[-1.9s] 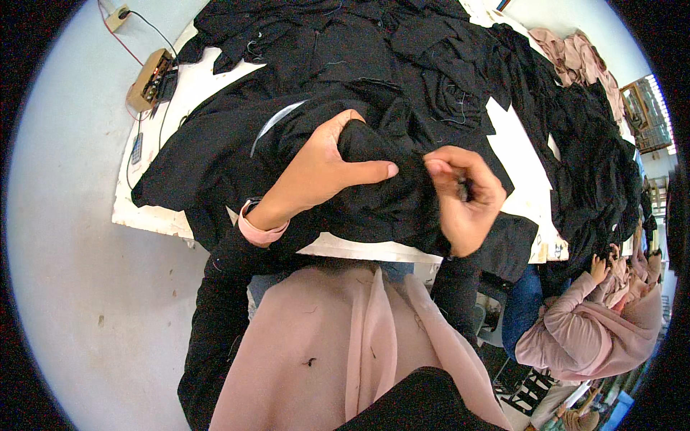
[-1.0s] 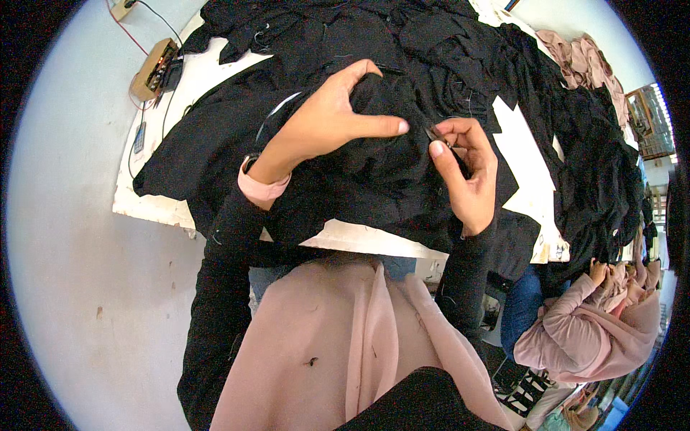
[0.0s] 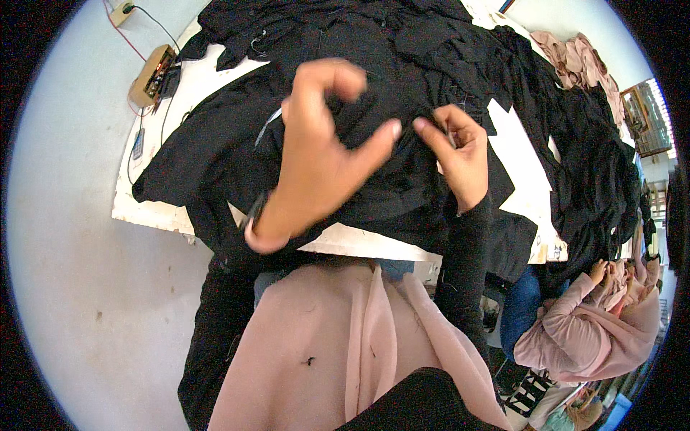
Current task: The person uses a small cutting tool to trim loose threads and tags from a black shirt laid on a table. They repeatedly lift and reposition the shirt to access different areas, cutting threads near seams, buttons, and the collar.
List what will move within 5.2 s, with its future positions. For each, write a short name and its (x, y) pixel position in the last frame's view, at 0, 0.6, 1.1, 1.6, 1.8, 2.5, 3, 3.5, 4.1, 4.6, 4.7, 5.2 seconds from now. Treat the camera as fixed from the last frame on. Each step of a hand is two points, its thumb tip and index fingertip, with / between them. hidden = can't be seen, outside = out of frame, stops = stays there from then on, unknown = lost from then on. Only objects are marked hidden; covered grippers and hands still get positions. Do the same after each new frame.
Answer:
small thread snips: (446, 135) (535, 146) (471, 172) (455, 132) (455, 124) (419, 149) (421, 156) (389, 151) (416, 169) (394, 198) (397, 194) (460, 166)
black button-up shirt: (372, 178) (361, 130) (356, 131) (343, 134) (346, 140) (367, 161) (362, 169) (344, 166) (352, 176) (368, 169) (371, 163) (358, 151)
left hand: (394, 150)/(371, 94) (272, 132)/(323, 101) (322, 133)/(360, 115) (388, 188)/(390, 169) (380, 243)/(376, 197) (371, 146)/(385, 95) (367, 145)/(363, 87) (347, 126)/(335, 69) (353, 142)/(346, 132) (371, 154)/(358, 120) (363, 144)/(339, 103) (328, 128)/(292, 104)
right hand: (414, 122)/(426, 120) (525, 125)/(519, 134) (437, 143)/(446, 128) (412, 138)/(411, 139) (412, 128)/(413, 134) (398, 142)/(428, 145) (398, 147)/(425, 157) (369, 148)/(401, 153) (392, 172)/(403, 154) (394, 187)/(394, 168) (395, 181)/(397, 160) (414, 154)/(421, 138)

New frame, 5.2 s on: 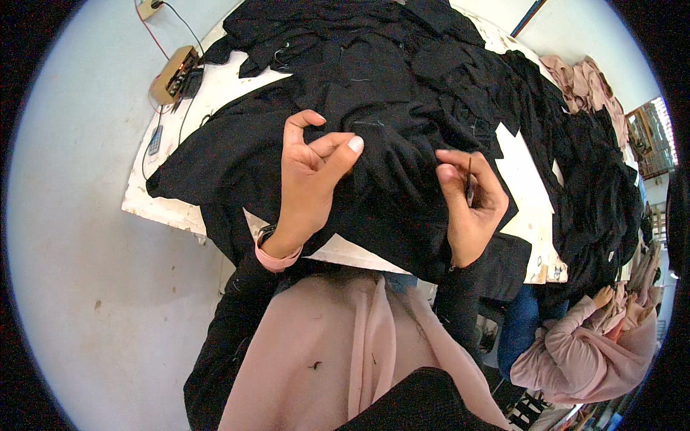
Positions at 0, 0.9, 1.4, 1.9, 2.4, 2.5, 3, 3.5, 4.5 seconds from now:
small thread snips: (469, 185) (510, 220) (437, 156) (497, 170) (402, 163) (397, 170) (379, 213) (382, 196) (500, 157)
black button-up shirt: (377, 167) (359, 175) (351, 148) (352, 157) (331, 151) (332, 156) (345, 155) (335, 156) (328, 165)
left hand: (352, 143)/(318, 117) (280, 141)/(275, 167) (284, 146)/(320, 130) (243, 138)/(292, 109) (264, 147)/(272, 143) (255, 151)/(243, 151) (345, 184)/(339, 162) (329, 168)/(313, 170) (209, 106)/(206, 100)
right hand: (428, 173)/(435, 158) (482, 222)/(481, 212) (416, 151)/(422, 139) (488, 159)/(496, 151) (394, 167)/(385, 152) (397, 169)/(387, 154) (392, 204)/(372, 190) (363, 201)/(369, 188) (479, 146)/(493, 135)

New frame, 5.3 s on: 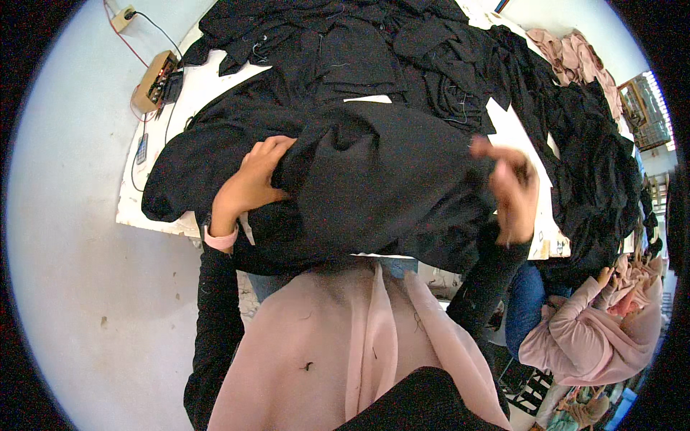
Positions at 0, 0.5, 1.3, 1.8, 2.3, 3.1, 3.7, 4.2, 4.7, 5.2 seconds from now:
small thread snips: (455, 164) (422, 196) (460, 111) (609, 30) (597, 28) (573, 27) hidden (444, 174) hidden hidden
black button-up shirt: (361, 178) (338, 144) (345, 197) (365, 120) (413, 81) (338, 27) (376, 51) (347, 122) (360, 114) (365, 67)
left hand: (282, 190)/(296, 140) (208, 108)/(215, 77) (232, 186)/(244, 146) outside unknown
right hand: (473, 196)/(462, 162) (437, 207)/(436, 179) (453, 123)/(450, 102) (586, 29)/(591, 22) unknown

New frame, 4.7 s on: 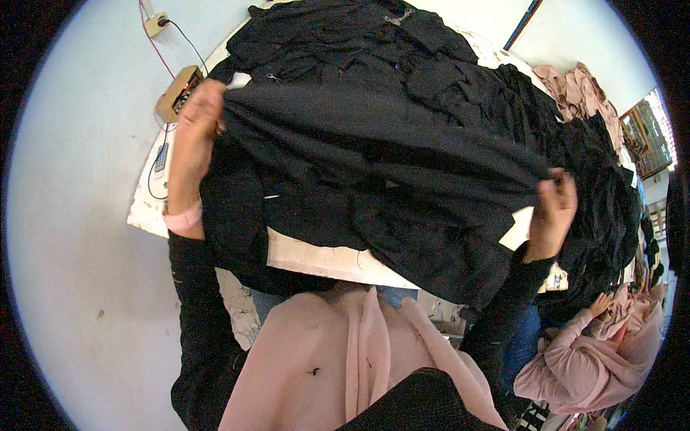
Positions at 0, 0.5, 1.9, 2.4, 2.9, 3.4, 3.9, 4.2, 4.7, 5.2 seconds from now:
small thread snips: hidden hidden (409, 251) (410, 250) (441, 225) (444, 206) (461, 209) (489, 184) (484, 183) (482, 181)
black button-up shirt: (372, 156) (381, 117) (355, 201) (355, 216) (369, 216) (368, 219) (372, 223) (367, 206) (366, 204) (362, 203)
left hand: (231, 89)/(244, 90) (184, 56)/(189, 57) (357, 283)/(351, 216) (399, 189)/(403, 168) (409, 168)/(421, 174) (412, 185)/(424, 187) (418, 180)/(429, 173) (360, 132)/(367, 118) (362, 128)/(356, 118) (361, 116)/(356, 108)
right hand: (531, 179)/(538, 167) (582, 189)/(585, 177) (414, 255)/(406, 230) (411, 253)/(406, 229) (428, 228)/(439, 214) (436, 209)/(444, 197) (439, 197)/(445, 189) (474, 177)/(475, 174) (471, 179)/(473, 176) (467, 177)/(470, 175)

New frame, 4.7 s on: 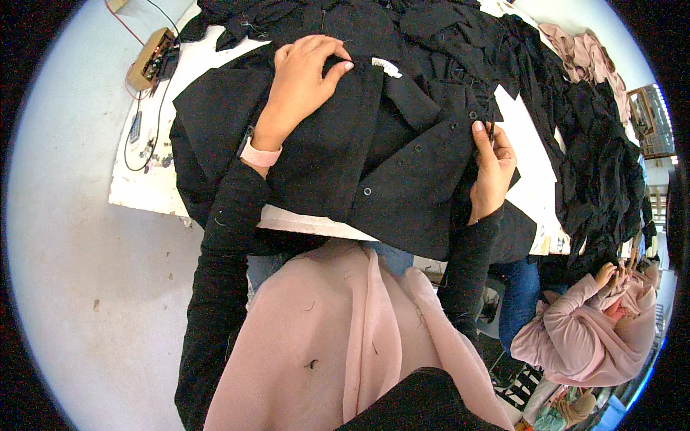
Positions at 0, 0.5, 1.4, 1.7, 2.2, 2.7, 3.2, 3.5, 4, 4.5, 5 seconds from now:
small thread snips: (491, 131) (487, 129) hidden hidden hidden (455, 163) (549, 167) (559, 146) (572, 114) (580, 85) (484, 183)
black button-up shirt: (356, 151) (351, 150) (495, 223) (511, 312) hidden hidden hidden hidden hidden hidden hidden
black long-sleeved shirt: hidden hidden (317, 154) (317, 154) (302, 140) (318, 106) (380, 129) (420, 161) (236, 195) (358, 101) (358, 92)
left hand: (348, 67)/(341, 57) (346, 53)/(340, 45) (342, 59)/(336, 32) (343, 114)/(349, 73) (242, 119)/(231, 76) (220, 36)/(226, 31) (258, 171)/(260, 84) (215, 148)/(208, 135) unknown
right hand: (475, 125)/(478, 122) (471, 124)/(474, 121) (574, 276)/(583, 269) (551, 354)/(556, 354) (564, 324)/(575, 321) (452, 173)/(450, 154) (543, 167)/(552, 153) (606, 193)/(616, 180) unknown

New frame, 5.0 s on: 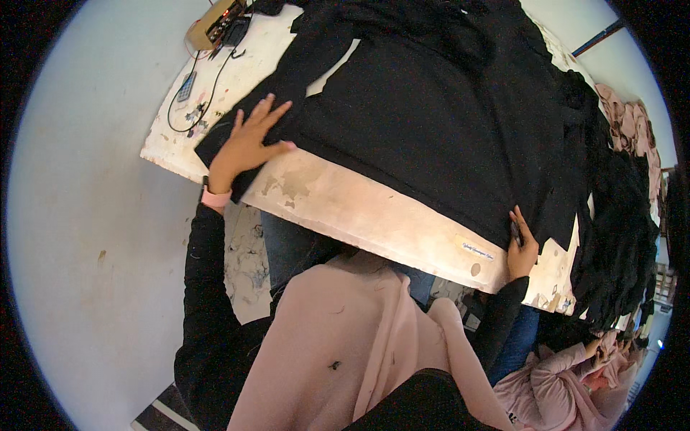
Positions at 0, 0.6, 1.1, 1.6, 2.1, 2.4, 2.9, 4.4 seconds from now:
small thread snips: (516, 232) (516, 222) (426, 186) (402, 179) (459, 159) (509, 85) (481, 155) (517, 251)
black long-sleeved shirt: (431, 119) (419, 112) (412, 106) (408, 107) (414, 93) (441, 115) (458, 125) (399, 175)
left hand: (291, 143)/(288, 103) (321, 138)/(299, 130) (301, 143)/(282, 137) (303, 150)/(300, 146) (343, 123)/(358, 91) (387, 162)/(424, 127) (387, 183)/(406, 113) (200, 174)/(187, 148)
right hand: (515, 237)/(515, 207) (510, 222)/(513, 205) (411, 191)/(418, 171) (390, 181)/(396, 167) (449, 149)/(445, 136) (501, 79)/(509, 69) (460, 153)/(484, 131) (507, 237)/(522, 234)

